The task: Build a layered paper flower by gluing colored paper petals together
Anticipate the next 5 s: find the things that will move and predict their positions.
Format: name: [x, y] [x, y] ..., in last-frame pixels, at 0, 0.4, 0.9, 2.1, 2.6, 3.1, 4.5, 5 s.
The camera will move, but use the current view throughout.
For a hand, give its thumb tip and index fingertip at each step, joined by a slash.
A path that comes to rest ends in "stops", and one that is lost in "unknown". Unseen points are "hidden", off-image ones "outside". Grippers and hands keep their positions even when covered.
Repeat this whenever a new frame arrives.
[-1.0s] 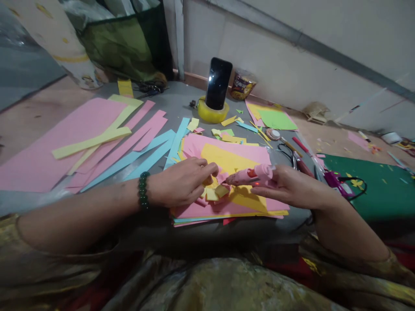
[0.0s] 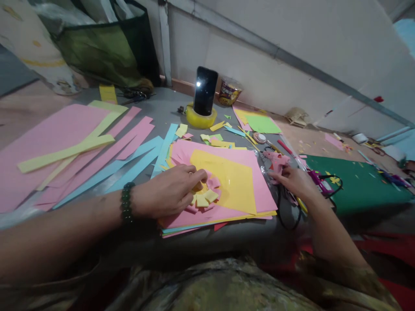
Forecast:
folded yellow paper petal: hidden hidden hidden [222, 133] [194, 152] [206, 141] [211, 185] [211, 186]
small green paper piece: hidden hidden hidden hidden [201, 157] [201, 159] [167, 139] [167, 139]
left hand: [188, 190]/[201, 188] [189, 190]/[204, 186] [188, 190]/[202, 188] [198, 166]/[205, 157] [199, 161]/[191, 164] [192, 162]/[190, 166] [192, 186]/[205, 195] [194, 189]/[205, 196]
right hand: [267, 171]/[282, 184] [221, 150]/[214, 144] [210, 131]/[200, 124] [222, 130]/[223, 129] [199, 151]/[193, 148] [211, 142]/[206, 143] [216, 187]/[213, 189] [216, 188]/[210, 190]

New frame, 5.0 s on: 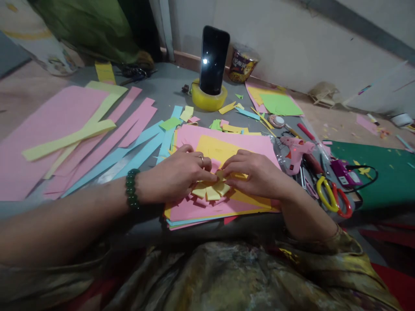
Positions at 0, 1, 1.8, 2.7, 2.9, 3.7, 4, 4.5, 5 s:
left hand: [202, 180]/[213, 186] [206, 185]/[216, 187] [204, 172]/[213, 173] [192, 174]/[213, 166] [193, 174]/[214, 167] [191, 175]/[215, 166] [190, 173]/[217, 166] [190, 177]/[217, 161] [180, 172]/[221, 137]
right hand: [226, 179]/[219, 180] [232, 178]/[223, 176] [235, 178]/[222, 185] [231, 174]/[217, 180] [229, 175]/[217, 180] [221, 179]/[217, 180] [222, 179]/[216, 180] [250, 158]/[229, 163] [210, 139]/[224, 143]

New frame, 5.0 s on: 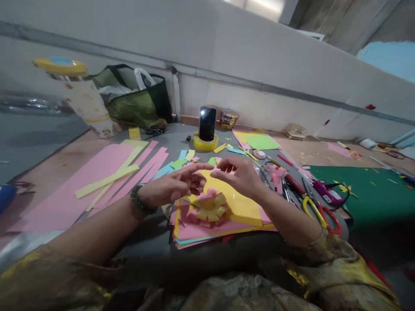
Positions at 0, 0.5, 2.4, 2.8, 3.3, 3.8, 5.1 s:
left hand: [188, 194]/[214, 169] [187, 204]/[216, 173] [207, 196]/[208, 195] [208, 199]/[204, 200] [201, 201]/[207, 197] [198, 202]/[208, 195] [204, 194]/[212, 187]
right hand: [207, 171]/[217, 174] [213, 168]/[216, 175] [358, 213]/[390, 236] [296, 198]/[283, 186] [223, 204]/[214, 201] [221, 206]/[216, 208] [227, 198]/[242, 209]

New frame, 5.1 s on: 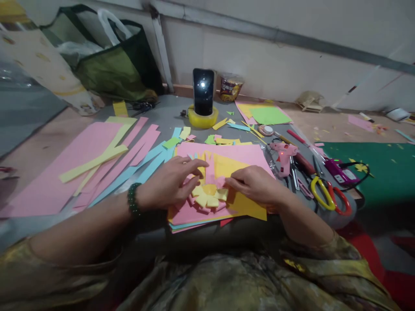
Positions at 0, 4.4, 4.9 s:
left hand: [199, 177]/[208, 169] [201, 189]/[216, 180] [201, 188]/[217, 178]

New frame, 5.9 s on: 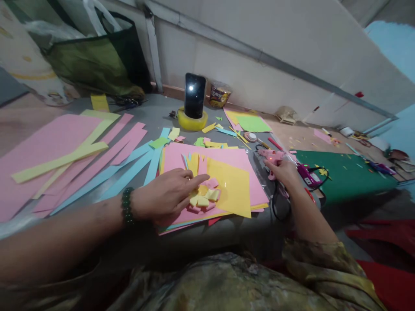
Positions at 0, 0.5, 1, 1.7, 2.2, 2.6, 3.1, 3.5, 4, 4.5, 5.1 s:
folded yellow paper petal: [173, 136] [173, 136] [173, 136] [171, 136] [186, 110] [215, 186] stops
left hand: [193, 190]/[208, 180] [193, 192]/[211, 180] [191, 193]/[209, 181] [193, 194]/[210, 180] [189, 190]/[207, 178] [188, 189]/[203, 183] [187, 188]/[203, 180] [188, 187]/[205, 178] [189, 188]/[205, 178] [191, 191]/[204, 186] [193, 192]/[203, 191]
right hand: [262, 161]/[272, 171] [248, 159]/[249, 164] [196, 137]/[191, 138] [178, 137]/[169, 135] [189, 121]/[186, 117] [218, 191]/[213, 192] [215, 190]/[212, 196] [215, 191]/[213, 197] [221, 176]/[226, 180] [218, 189]/[214, 181] [217, 191]/[213, 185]

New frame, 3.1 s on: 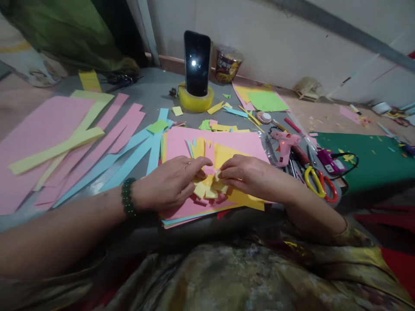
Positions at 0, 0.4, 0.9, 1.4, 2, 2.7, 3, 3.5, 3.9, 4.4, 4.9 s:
left hand: [193, 179]/[210, 169] [193, 178]/[212, 167] [194, 179]/[212, 167] [197, 182]/[211, 176] [199, 184]/[210, 181] [199, 183]/[212, 178] [199, 182]/[213, 177] [198, 183]/[214, 175] [197, 184]/[214, 177] [197, 183]/[204, 183] [195, 185]/[207, 182]
right hand: [224, 180]/[220, 186] [223, 181]/[221, 187] [230, 164]/[236, 169] [227, 179]/[223, 170] [225, 181]/[221, 174] [226, 181]/[220, 176] [231, 162]/[221, 159] [232, 168]/[219, 175] [228, 171]/[216, 181] [226, 179]/[219, 175] [224, 180]/[218, 184]

